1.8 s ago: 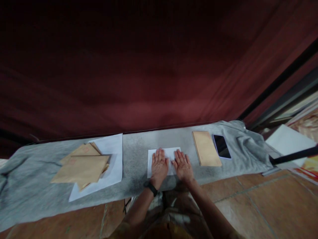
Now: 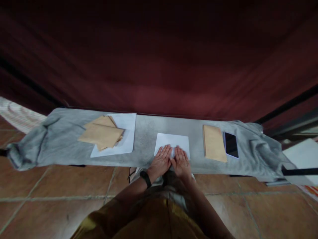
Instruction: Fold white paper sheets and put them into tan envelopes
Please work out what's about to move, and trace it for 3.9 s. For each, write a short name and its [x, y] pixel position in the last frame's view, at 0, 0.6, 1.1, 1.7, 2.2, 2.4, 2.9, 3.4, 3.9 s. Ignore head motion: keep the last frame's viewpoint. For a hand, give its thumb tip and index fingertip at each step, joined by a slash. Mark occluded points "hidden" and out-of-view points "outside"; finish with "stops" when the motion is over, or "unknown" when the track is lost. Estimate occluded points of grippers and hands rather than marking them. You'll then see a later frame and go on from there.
left hand: [171, 160]/[173, 150] [174, 166]/[176, 155] [171, 164]/[171, 151] [170, 146]/[172, 137] [163, 143]/[162, 134] [162, 143]/[162, 134] [163, 143]/[164, 134] [168, 153]/[169, 143] [171, 160]/[173, 151]
right hand: [172, 159]/[175, 148] [184, 164]/[189, 153] [175, 158]/[176, 148] [174, 145]/[174, 138] [181, 143]/[185, 136] [183, 142]/[187, 136] [179, 142]/[183, 136] [189, 150]/[191, 144] [189, 150]/[188, 150]

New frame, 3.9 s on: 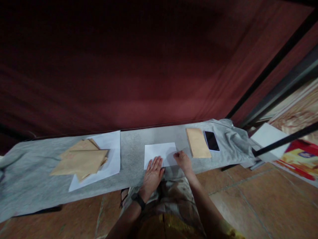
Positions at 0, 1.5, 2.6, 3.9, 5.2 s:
folded white paper sheet: [161, 155] [160, 156] [161, 156] [152, 158] [158, 157]
left hand: [162, 169]/[163, 160] [171, 164]/[173, 157] [165, 170]/[167, 159] unknown
right hand: [177, 155]/[177, 155] [173, 175]/[167, 167] [172, 175]/[166, 166] [168, 154]/[167, 151] [158, 156]/[157, 149]

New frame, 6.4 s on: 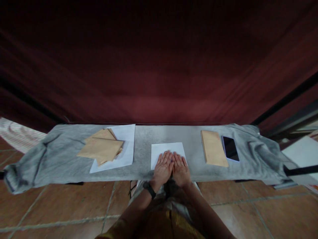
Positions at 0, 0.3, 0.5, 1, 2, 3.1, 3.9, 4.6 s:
left hand: [171, 163]/[171, 153] [167, 166]/[165, 155] [161, 164]/[158, 153] [176, 163]/[174, 153] [181, 183]/[182, 168] [163, 173]/[159, 160] [167, 154]/[164, 144] [157, 155]/[153, 152]
right hand: [173, 166]/[171, 156] [175, 167]/[177, 156] [178, 169]/[180, 157] [182, 170]/[184, 160] [168, 152]/[166, 145] [178, 164]/[179, 153] stops

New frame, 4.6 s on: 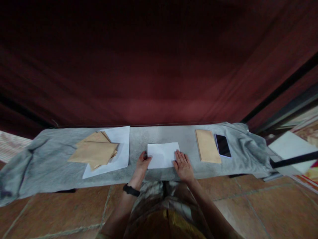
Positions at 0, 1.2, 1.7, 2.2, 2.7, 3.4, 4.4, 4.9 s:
left hand: [153, 155]/[150, 153] [153, 159]/[155, 149] [167, 161]/[168, 150] [162, 157]/[158, 148] [171, 158]/[169, 148] [172, 161]/[170, 150] [157, 160]/[155, 151] [160, 150]/[161, 145]
right hand: [175, 162]/[175, 153] [187, 163]/[187, 155] [167, 156]/[166, 149] [172, 156]/[174, 147] [175, 157]/[178, 148] [171, 156]/[168, 150] [179, 160]/[181, 151] [178, 171]/[176, 161]

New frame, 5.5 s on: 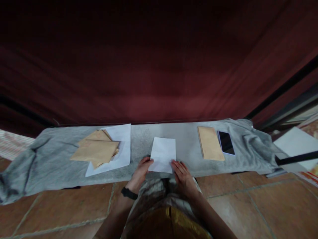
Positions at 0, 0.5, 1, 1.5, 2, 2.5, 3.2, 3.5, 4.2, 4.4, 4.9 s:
left hand: [153, 160]/[152, 160] [147, 159]/[149, 158] [154, 154]/[152, 158] [153, 154]/[152, 153] [167, 158]/[169, 149] [162, 155]/[160, 146] [159, 161]/[162, 155] [157, 161]/[163, 156] [164, 160]/[164, 160] [156, 156]/[155, 154] [156, 159]/[158, 153]
right hand: [177, 174]/[171, 164] [178, 165]/[174, 163] [177, 155]/[176, 156] [176, 155]/[176, 156] [170, 155]/[168, 147] [170, 154]/[172, 145] [173, 154]/[174, 146] [174, 154]/[175, 146] [175, 154]/[171, 154] [176, 155]/[173, 155] [177, 152]/[177, 144]

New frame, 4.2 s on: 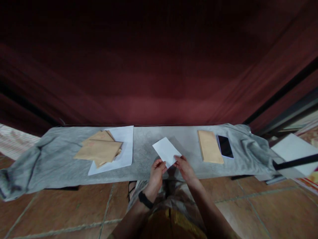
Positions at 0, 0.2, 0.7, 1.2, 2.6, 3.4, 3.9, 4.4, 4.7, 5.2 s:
folded white paper sheet: [167, 152] [167, 159] stops
left hand: [165, 160]/[165, 161] [157, 157]/[157, 155] [157, 160]/[160, 155] [166, 163]/[168, 152] [167, 162]/[162, 151] [173, 163]/[170, 152] [167, 161]/[165, 151] [163, 162]/[165, 152] [165, 161]/[164, 151] [161, 161]/[158, 151]
right hand: [176, 155]/[172, 155] [176, 156]/[174, 156] [178, 154]/[178, 146] [166, 159]/[165, 151] [169, 165]/[172, 154] [175, 164]/[177, 154] [174, 164]/[176, 154] [166, 160]/[166, 152] [169, 160]/[171, 151] [175, 162]/[178, 152]

